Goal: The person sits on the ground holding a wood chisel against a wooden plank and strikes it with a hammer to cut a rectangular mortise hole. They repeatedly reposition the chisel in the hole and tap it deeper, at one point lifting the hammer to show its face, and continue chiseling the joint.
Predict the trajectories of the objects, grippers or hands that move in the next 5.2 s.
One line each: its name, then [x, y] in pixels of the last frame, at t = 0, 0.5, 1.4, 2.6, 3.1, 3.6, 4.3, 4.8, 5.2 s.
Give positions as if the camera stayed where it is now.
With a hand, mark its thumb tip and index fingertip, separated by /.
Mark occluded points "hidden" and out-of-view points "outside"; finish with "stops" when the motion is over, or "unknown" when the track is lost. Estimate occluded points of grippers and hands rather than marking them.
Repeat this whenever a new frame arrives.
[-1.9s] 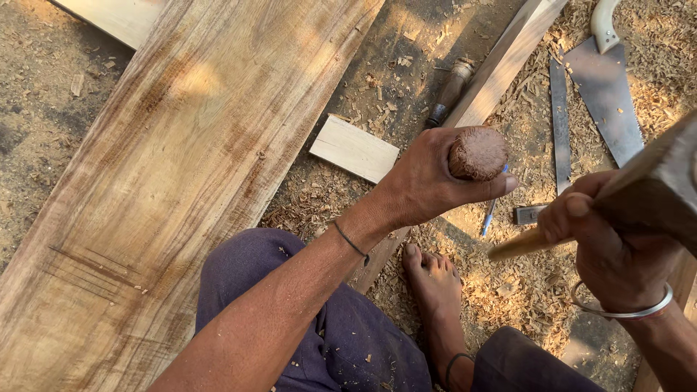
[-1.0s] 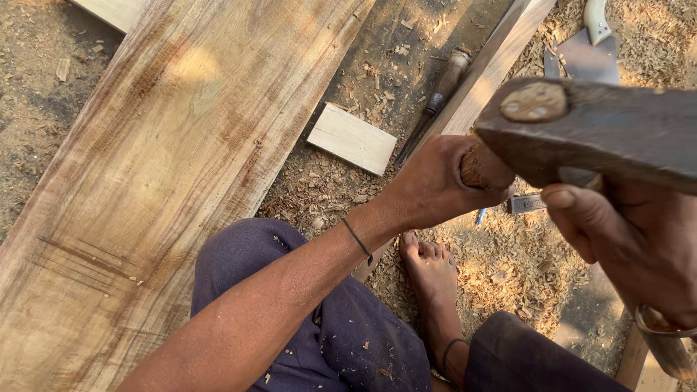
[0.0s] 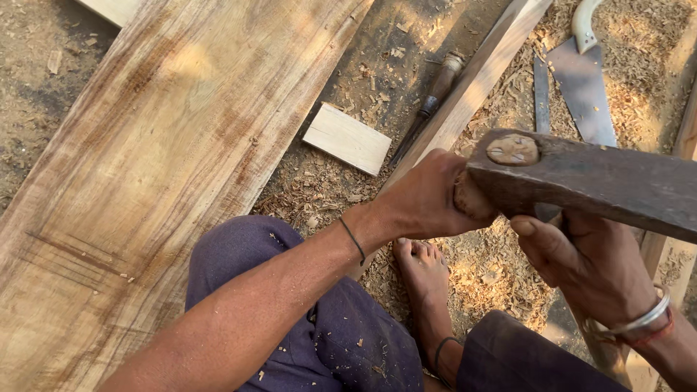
iron adze hammer with wooden handle: [566, 207] [628, 198] [659, 275] [572, 161] [566, 207] [659, 190] outside [582, 250] [604, 283]
wide chisel with dark red-brown handle: [466, 196] [491, 117] [478, 155] [473, 155] [473, 179] [498, 165] [498, 180] [534, 130] hidden
left hand: [488, 213]/[483, 195] [526, 144]/[511, 138] [505, 185]/[500, 160] [509, 176]/[503, 151] [501, 196]/[503, 170] [498, 185]/[465, 183] [468, 198]/[444, 192] [482, 152]/[455, 152] [454, 89]/[428, 67]
right hand: [523, 225]/[534, 229] [630, 214]/[589, 223] [645, 184]/[614, 202] [548, 189]/[551, 204] [516, 222]/[519, 204] [641, 230]/[594, 238] [628, 209]/[585, 221] [483, 247]/[498, 246] [549, 250]/[535, 255]

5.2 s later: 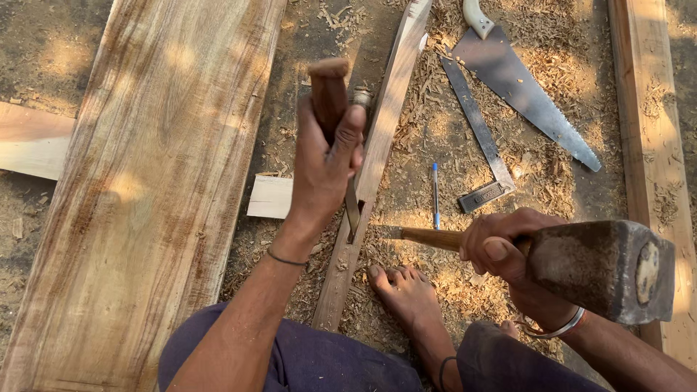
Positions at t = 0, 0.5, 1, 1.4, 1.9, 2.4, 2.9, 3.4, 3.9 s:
iron adze hammer with wooden handle: [555, 259] [552, 244] [555, 237] [550, 245] [550, 245] [553, 241] [543, 242] [386, 209] [341, 221]
wide chisel with dark red-brown handle: [339, 136] [304, 132] [302, 152] stops
narrow chisel with pale wooden handle: [360, 107] [360, 107] [350, 133] [359, 124] [352, 182] [336, 190] [365, 229] [335, 244] hidden
left hand: [358, 125]/[341, 108] [317, 129]/[298, 100] [346, 147]/[341, 127] [328, 131]/[347, 115] [348, 172]/[346, 154] [360, 173]/[351, 173] [397, 208]/[382, 212] [362, 227]/[352, 209] [329, 230]/[319, 215]
right hand: [492, 244]/[490, 250] [493, 230]/[490, 236] [498, 221]/[497, 242] [492, 232]/[488, 236] [494, 231]/[491, 236] [496, 225]/[502, 263] [466, 236]/[468, 243] [383, 249]/[383, 224] [360, 263]/[374, 245]

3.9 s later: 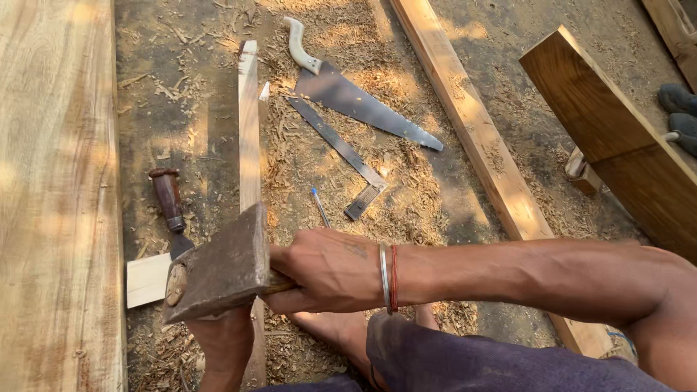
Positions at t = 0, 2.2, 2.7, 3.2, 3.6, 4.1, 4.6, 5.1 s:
iron adze hammer with wooden handle: [234, 272] [321, 221] [318, 214] [319, 214] [416, 207] [422, 191] [418, 188] [418, 181]
narrow chisel with pale wooden handle: hidden hidden hidden hidden [219, 185] [254, 199] [265, 188] [254, 187]
right hand: [266, 304]/[276, 280] [278, 243]/[283, 241] [272, 238]/[280, 241] [274, 239]/[284, 245] [361, 211]/[372, 224] [389, 187]/[402, 206] [388, 179]/[402, 200] [390, 172]/[406, 196]

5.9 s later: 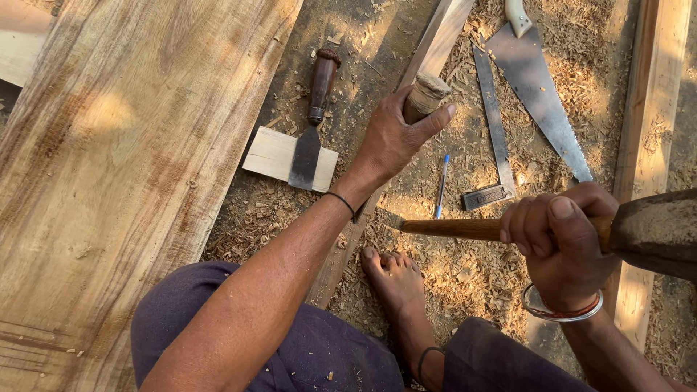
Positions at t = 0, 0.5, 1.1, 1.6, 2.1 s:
iron adze hammer with wooden handle: [604, 234] [611, 239] [613, 152] [528, 115] [498, 171]
left hand: [453, 113]/[436, 121] [443, 112]/[423, 118] [439, 112]/[422, 110] [435, 113]/[419, 117] [437, 106]/[417, 129]
right hand: [566, 203]/[557, 230] [553, 208]/[545, 234] [561, 139]/[561, 168] [493, 95]/[499, 115] [463, 152]/[476, 172]

